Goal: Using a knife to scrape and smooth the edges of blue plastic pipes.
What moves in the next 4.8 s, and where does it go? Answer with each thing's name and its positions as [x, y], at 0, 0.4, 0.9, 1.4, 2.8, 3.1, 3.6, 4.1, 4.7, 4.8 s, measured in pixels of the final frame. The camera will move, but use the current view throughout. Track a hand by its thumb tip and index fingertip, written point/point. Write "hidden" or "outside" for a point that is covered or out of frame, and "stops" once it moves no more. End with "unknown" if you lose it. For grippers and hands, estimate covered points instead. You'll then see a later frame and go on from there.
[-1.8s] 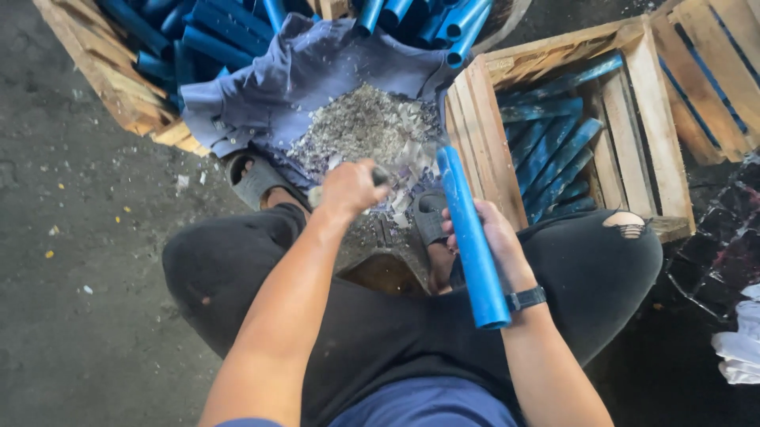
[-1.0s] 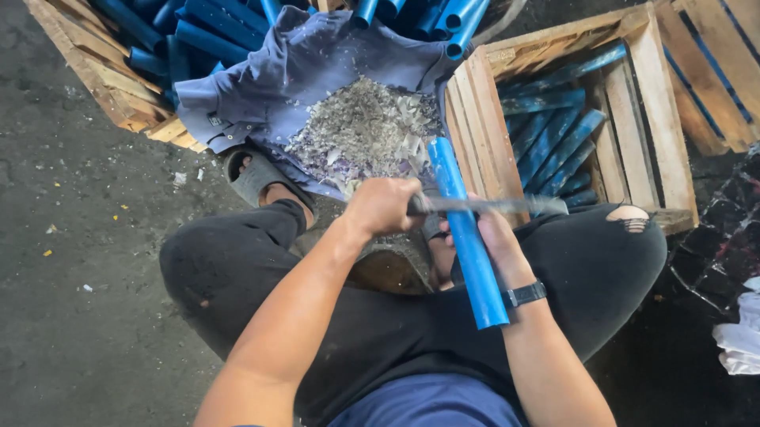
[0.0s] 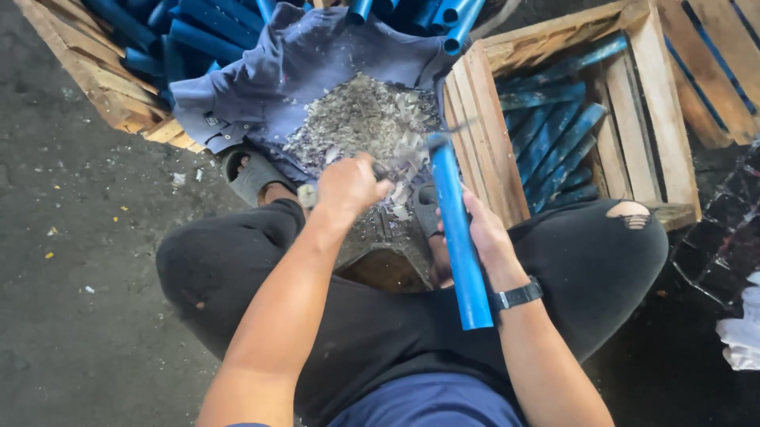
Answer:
long knife with dark handle: [404, 158] [478, 230] [476, 220] [467, 215] [403, 165] [463, 205] [374, 174] [392, 163] [411, 167] [462, 208]
left hand: [391, 187]/[370, 179] [435, 247]/[421, 210] [427, 235]/[418, 203] [422, 233]/[411, 203] [397, 196]/[383, 184] [422, 225]/[409, 198] [380, 188]/[360, 183] [382, 186]/[368, 178] [403, 198]/[390, 185] [421, 225]/[410, 202]
right hand: [464, 191]/[452, 186] [468, 183]/[447, 197] [467, 184]/[451, 201] [464, 190]/[442, 201] [459, 190]/[438, 205] [464, 191]/[443, 207] [458, 188]/[440, 192] [452, 192]/[440, 189] [464, 188]/[446, 184] [461, 191]/[445, 191]

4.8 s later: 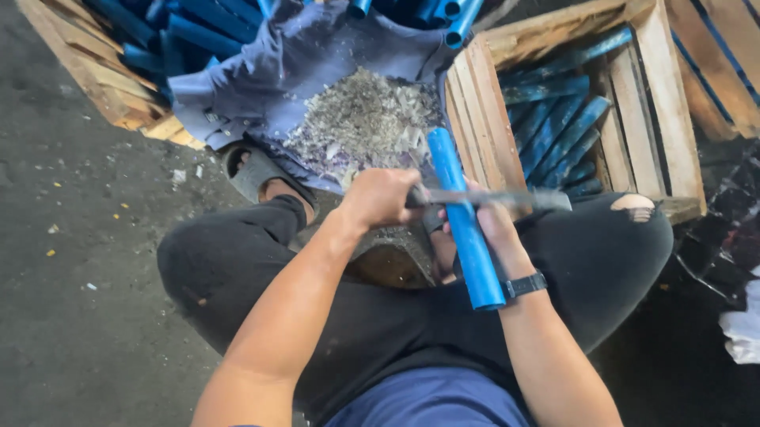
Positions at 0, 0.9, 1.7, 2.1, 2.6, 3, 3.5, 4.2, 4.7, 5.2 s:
long knife with dark handle: [463, 197] [393, 142] [402, 152] [439, 178] [447, 177] [454, 192] [455, 190] [386, 142] [397, 142] [378, 139]
left hand: [422, 214]/[411, 190] [383, 177]/[369, 162] [389, 180]/[372, 166] [398, 197]/[392, 177] [405, 197]/[397, 176] [410, 206]/[404, 182] [403, 204]/[402, 180] [374, 171]/[354, 157] [373, 174]/[359, 157] [367, 169]/[347, 159]
right hand: [463, 179]/[446, 179] [461, 178]/[442, 186] [464, 179]/[450, 176] [464, 178]/[443, 188] [467, 177]/[442, 194] [464, 180]/[448, 186] [467, 175]/[448, 187] [466, 178]/[443, 191] [461, 180]/[442, 189] [469, 178]/[449, 175]

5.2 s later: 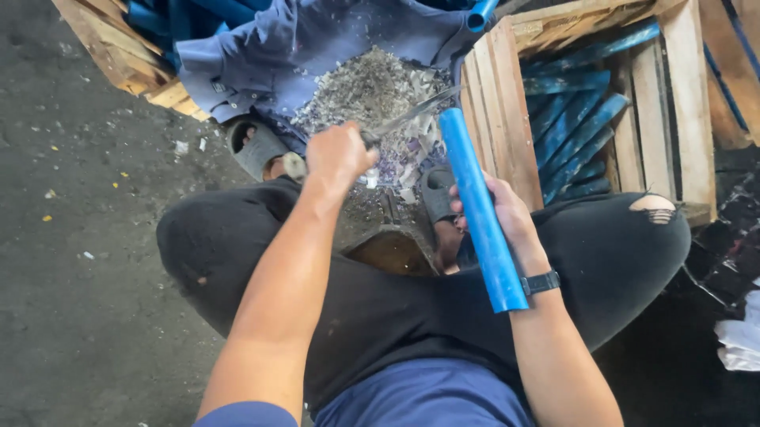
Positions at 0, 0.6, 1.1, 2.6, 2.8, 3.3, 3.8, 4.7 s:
long knife with dark handle: [389, 128] [403, 140] [409, 142] [433, 151] [408, 137] [403, 129] [406, 130] [437, 153]
left hand: [376, 158]/[357, 148] [396, 171]/[381, 156] [398, 168]/[387, 152] [405, 176]/[399, 159] [396, 170]/[386, 154] [382, 163]/[371, 148] [382, 161]/[372, 147] [410, 180]/[407, 163]
right hand: [480, 172]/[460, 168] [479, 171]/[458, 176] [477, 175]/[456, 179] [476, 174]/[457, 173] [480, 170]/[454, 175] [473, 172]/[453, 170] [471, 176]/[452, 176] [478, 174]/[455, 185]

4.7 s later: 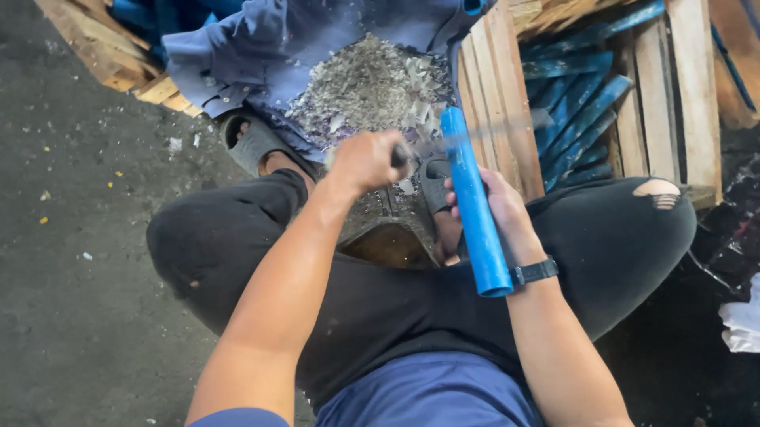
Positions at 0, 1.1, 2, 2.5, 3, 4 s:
long knife with dark handle: [433, 145] [411, 139] [401, 126] [403, 120] [407, 125] [436, 150]
left hand: [406, 173]/[403, 155] [398, 169]/[392, 154] [382, 161]/[367, 149] [382, 154]/[369, 139] [386, 161]/[378, 143] [405, 174]/[401, 155]
right hand: [475, 166]/[452, 177] [474, 167]/[454, 163] [474, 164]/[452, 176] [476, 166]/[453, 163] [483, 165]/[465, 153] [479, 164]/[462, 153]

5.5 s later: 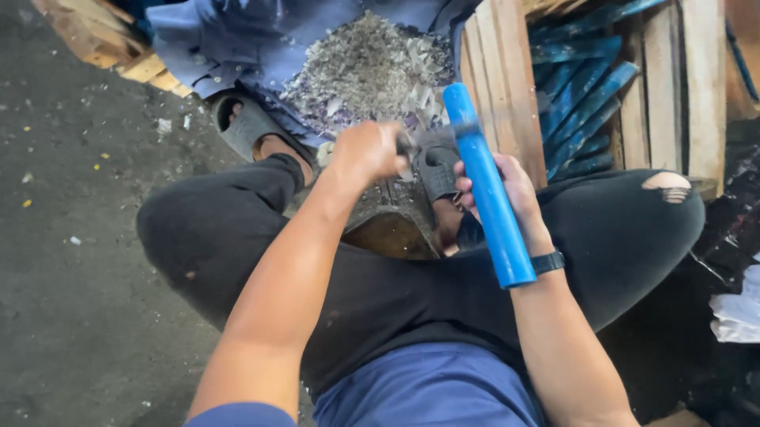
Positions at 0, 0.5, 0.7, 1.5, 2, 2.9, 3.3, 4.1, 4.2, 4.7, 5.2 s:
long knife with dark handle: [433, 134] [415, 120] [431, 126] [379, 113] [416, 11] outside outside [382, 129] [393, 136] hidden hidden
blue plastic pipe: [488, 186] [497, 187] [495, 187] [497, 189] [423, 166] outside stops
blue plastic pipe with white residue: [575, 50] [575, 50] [575, 50] [575, 50] [575, 50] [575, 50] [575, 50] [575, 50] [575, 50] [560, 54] [596, 37]
left hand: [402, 163]/[398, 144] [390, 153]/[380, 141] [398, 161]/[392, 140] [366, 144]/[348, 134] [406, 88]/[379, 86] outside [405, 58]/[373, 49] [393, 146]/[368, 146] [399, 166]/[374, 159] unknown
right hand: [489, 160]/[464, 162] [493, 155]/[467, 158] [492, 154]/[467, 157] [494, 155]/[467, 164] [433, 158]/[420, 173] outside [483, 148]/[477, 140] [611, 155]/[593, 143] [592, 134]/[583, 127] [597, 63]/[608, 64] [597, 53]/[629, 39]

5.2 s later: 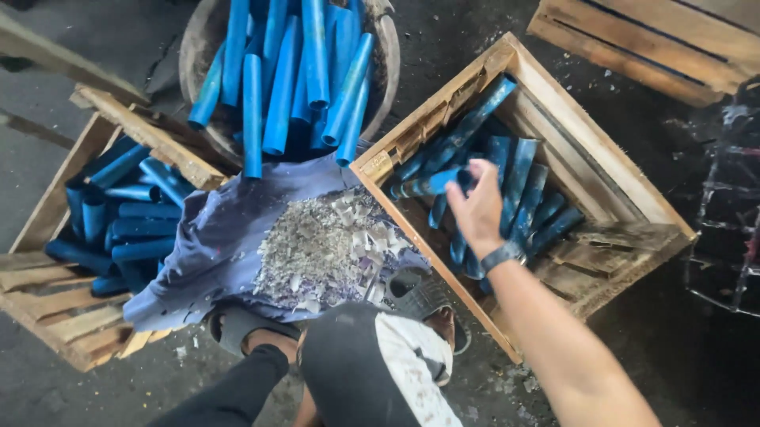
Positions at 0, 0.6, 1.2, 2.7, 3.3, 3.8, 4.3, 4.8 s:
long knife with dark handle: hidden [320, 317] [219, 327] [386, 369] outside [351, 355] [334, 343] [327, 339]
blue plastic pipe with white residue: [433, 184] [524, 301] [397, 361] [393, 384] [394, 412] [382, 404] [396, 397] [392, 387]
right hand: [451, 185]/[471, 163] [611, 423]/[626, 343] [421, 322]/[374, 271] [376, 325]/[374, 328] [375, 350]/[369, 353] [370, 347]/[368, 355] [382, 342]/[376, 339] [379, 337]/[375, 334]

